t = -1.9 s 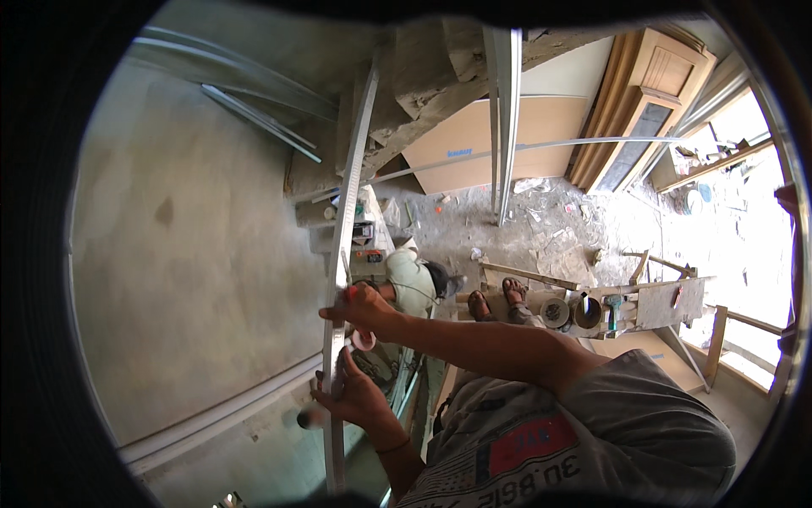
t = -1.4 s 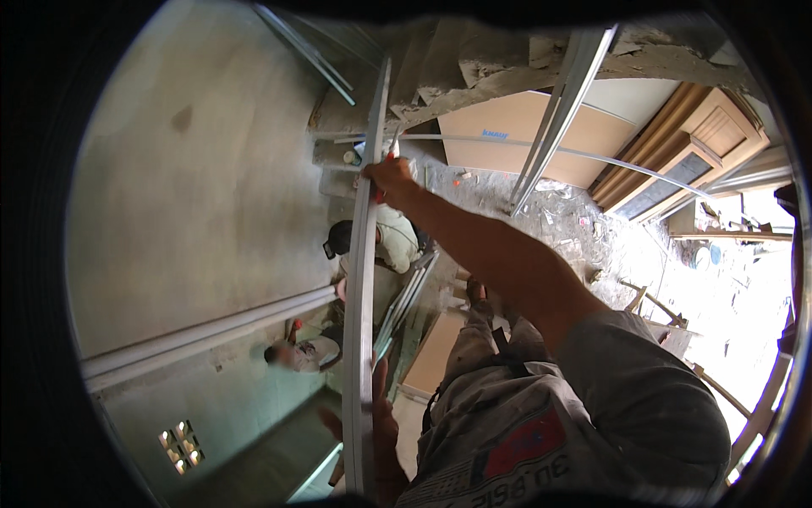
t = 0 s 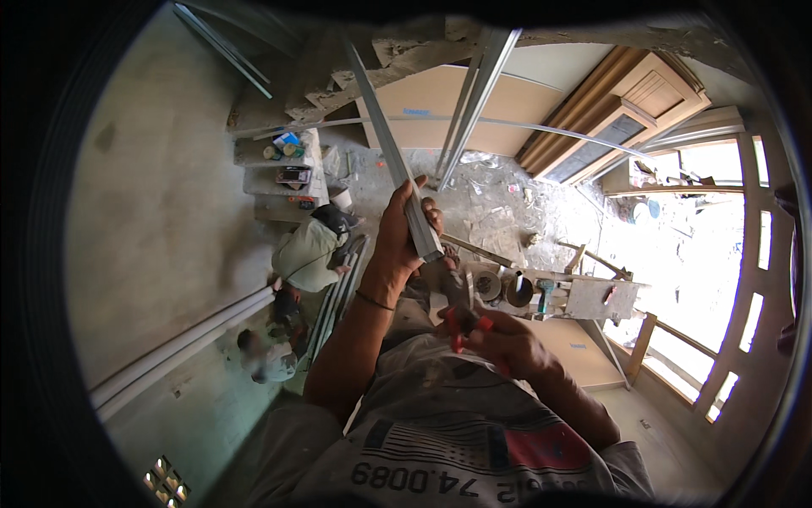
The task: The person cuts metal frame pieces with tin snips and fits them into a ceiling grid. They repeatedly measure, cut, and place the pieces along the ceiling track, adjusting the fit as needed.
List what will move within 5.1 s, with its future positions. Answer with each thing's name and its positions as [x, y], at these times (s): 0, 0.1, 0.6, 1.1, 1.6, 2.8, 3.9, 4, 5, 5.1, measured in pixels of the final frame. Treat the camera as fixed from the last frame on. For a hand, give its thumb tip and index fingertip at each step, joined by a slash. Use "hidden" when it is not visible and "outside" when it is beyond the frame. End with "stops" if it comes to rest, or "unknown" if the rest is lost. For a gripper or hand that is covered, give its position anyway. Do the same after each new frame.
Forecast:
long grey metal frame piece: [383, 133] [387, 135] [392, 159] [391, 165] [391, 168] [390, 168] [378, 170] stops
red-handled tin snips: [462, 309] [461, 309] [451, 291] [449, 295] [452, 298] [448, 295] [445, 301] stops
left hand: [406, 184]/[425, 181] [415, 183]/[431, 181] [434, 211]/[436, 200] [435, 222]/[438, 209] [435, 227]/[436, 215] [435, 231]/[437, 219] [420, 224]/[421, 213] [418, 225]/[420, 213] [423, 233]/[423, 221] [425, 233]/[423, 225]
right hand: [474, 331]/[453, 318] [459, 339]/[447, 330] [439, 306]/[440, 314] [441, 311]/[438, 320] [441, 310]/[444, 327] [437, 311]/[443, 323] [436, 319]/[434, 323] stops

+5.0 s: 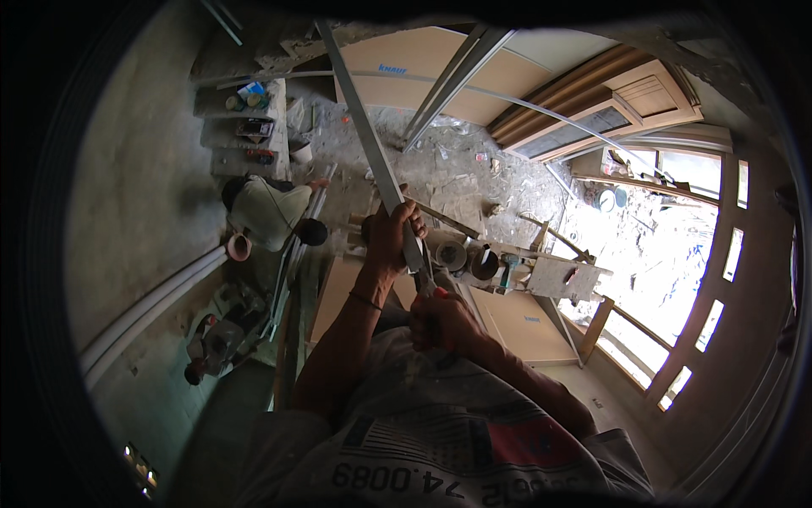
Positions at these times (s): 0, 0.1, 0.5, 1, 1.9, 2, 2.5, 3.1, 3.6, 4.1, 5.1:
long grey metal frame piece: [365, 130] [364, 129] [362, 127] [350, 135] [350, 136] [351, 135] [358, 132] [351, 135] [351, 137] [351, 136] [350, 128]
red-handled tin snips: [430, 286] [429, 286] [438, 290] [424, 292] [422, 288] [422, 288] [428, 289] [427, 292] [425, 291] [425, 289] [481, 298]
left hand: [410, 205]/[410, 191] [412, 205]/[409, 195] [403, 196]/[402, 194] [399, 199]/[398, 194] [402, 206]/[402, 199] [402, 206]/[402, 198] [401, 198]/[394, 198] [394, 194]/[387, 178] [397, 199]/[392, 181] [398, 201]/[392, 182] [386, 172]/[389, 169]
right hand: [418, 302]/[421, 312] [418, 302]/[420, 313] [423, 315]/[422, 316] [416, 314]/[419, 321] [412, 299]/[416, 317] [412, 299]/[416, 316] [419, 308]/[418, 316] [420, 311]/[427, 324] [415, 307]/[415, 314] [413, 305]/[415, 311] [469, 330]/[466, 315]

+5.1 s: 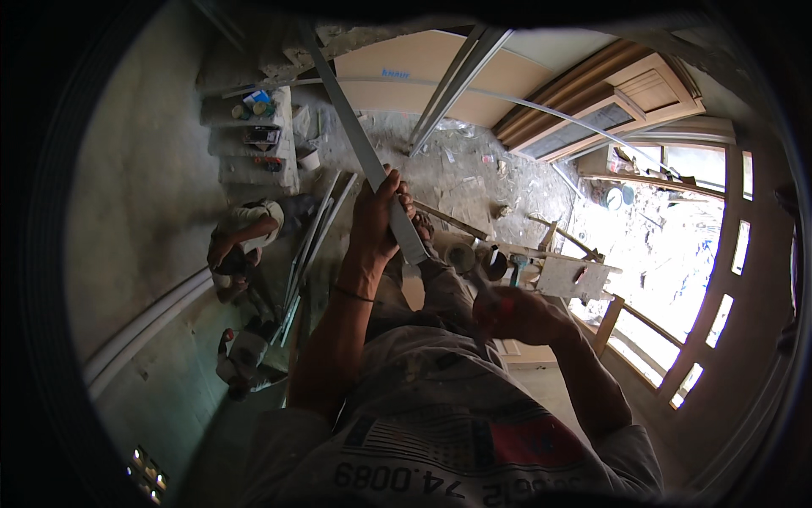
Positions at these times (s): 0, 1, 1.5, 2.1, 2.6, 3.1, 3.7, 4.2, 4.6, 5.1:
long grey metal frame piece: [354, 132] [349, 145] [349, 127] [369, 125] [361, 120] [394, 132] [397, 133] [389, 119] [405, 119] [395, 123]
red-handled tin snips: [488, 296] [451, 246] [480, 251] [429, 271] [490, 237] [480, 316] [477, 303] [528, 279] [488, 250] [470, 273]
left hand: [391, 174]/[394, 171] [370, 182]/[374, 184] [373, 176]/[389, 174] [413, 198]/[392, 196] [395, 185]/[403, 192] [426, 165]/[430, 173] [432, 174]/[440, 171] [429, 173]/[431, 177] [435, 181]/[434, 199] [438, 189]/[437, 205]
right hand: [476, 328]/[474, 314] [421, 263]/[430, 249] [437, 278]/[442, 253] [450, 278]/[435, 257] [460, 270]/[468, 250] [467, 333]/[470, 337] [463, 314]/[470, 328] [496, 296]/[503, 277] [471, 273]/[483, 243] [473, 277]/[472, 246]

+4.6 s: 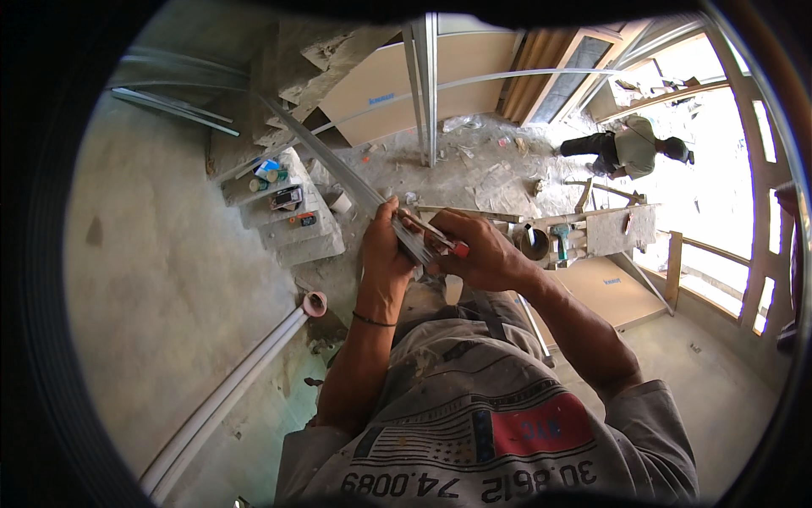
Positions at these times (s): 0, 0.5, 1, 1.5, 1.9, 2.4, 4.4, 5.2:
long grey metal frame piece: [332, 163] [328, 168] [317, 193] [306, 198] [298, 190] [246, 244] [321, 233] [186, 393]
red-handled tin snips: [444, 243] [438, 269] [426, 266] [408, 276] [400, 284] [371, 244] [318, 311] [176, 409]
left hand: [392, 197]/[397, 213] [397, 203]/[401, 217] [387, 208]/[389, 210] [374, 213]/[379, 213] [368, 227]/[372, 227] [371, 350]/[364, 347] [294, 361]/[296, 373] [218, 425]/[200, 433]
right hand: [435, 270]/[437, 237] [445, 271]/[429, 244] [428, 268]/[410, 251] [417, 268]/[393, 257] [419, 283]/[390, 267] [366, 270]/[365, 234] [305, 315]/[322, 325] [173, 410]/[193, 422]

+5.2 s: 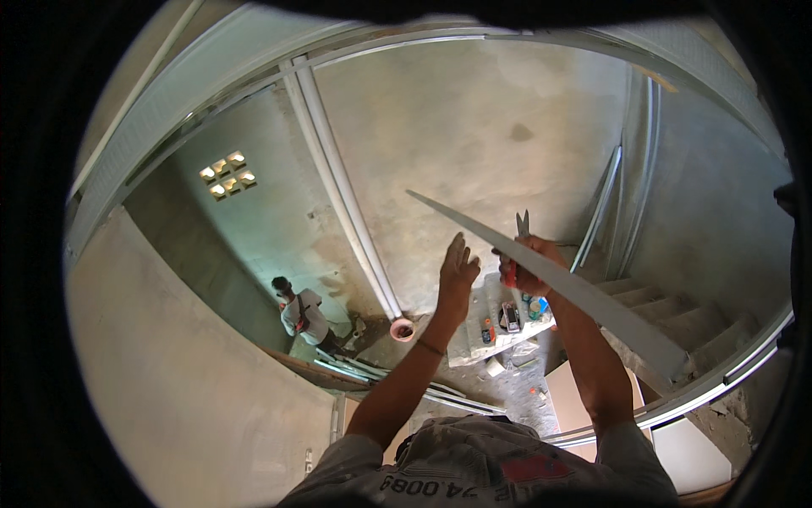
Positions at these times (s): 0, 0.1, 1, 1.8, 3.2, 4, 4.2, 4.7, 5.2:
long grey metal frame piece: [533, 262] [518, 248] [308, 282] [227, 207] [200, 167] [151, 172] [153, 172] [150, 157] [104, 208]
red-handled tin snips: [520, 245] [505, 235] [340, 285] [261, 182] [244, 152] [194, 151] [196, 148] [209, 136] [334, 247]
left hand: [476, 262]/[457, 234] [486, 296]/[464, 240] [271, 397]/[265, 383] [206, 327]/[191, 310] [155, 241]/[147, 231] [107, 203]/[106, 198] [107, 201]/[107, 197] [104, 219]/[118, 232] [107, 208]/[113, 218]
right hand: [518, 241]/[505, 252] [502, 227]/[490, 235] [322, 286]/[327, 289] [240, 184]/[246, 187] [221, 140]/[231, 146] [190, 120]/[186, 130] [191, 120]/[188, 129] [201, 116]/[202, 126] [324, 250]/[324, 253]

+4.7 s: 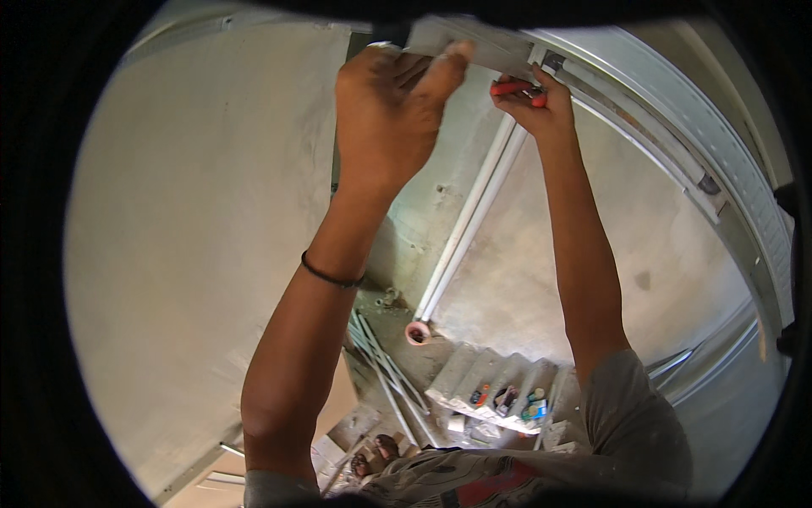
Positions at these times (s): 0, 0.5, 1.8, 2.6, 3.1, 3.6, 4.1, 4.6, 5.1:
long grey metal frame piece: [497, 51] [460, 35] [519, 63] [514, 54] [515, 47] [513, 47] [510, 46] [510, 48] [412, 98]
red-handled tin snips: [520, 89] [518, 280] [487, 129] [454, 101] [435, 114] [436, 103] [437, 118] [442, 120] [550, 203]
left hand: [471, 53]/[443, 81] [477, 47]/[447, 57] [434, 28]/[421, 37] [432, 25]/[416, 20] [425, 12]/[411, 9] [423, 22]/[412, 15] [426, 21]/[412, 18] [430, 23]/[418, 22] [298, 122]/[288, 108]
right hand: [535, 68]/[518, 72] [509, 274]/[502, 273] [464, 118]/[447, 144] [431, 113]/[428, 131] [418, 138]/[420, 158] [416, 119]/[421, 123] [420, 142]/[426, 166] [431, 143]/[430, 164] [534, 190]/[534, 199]

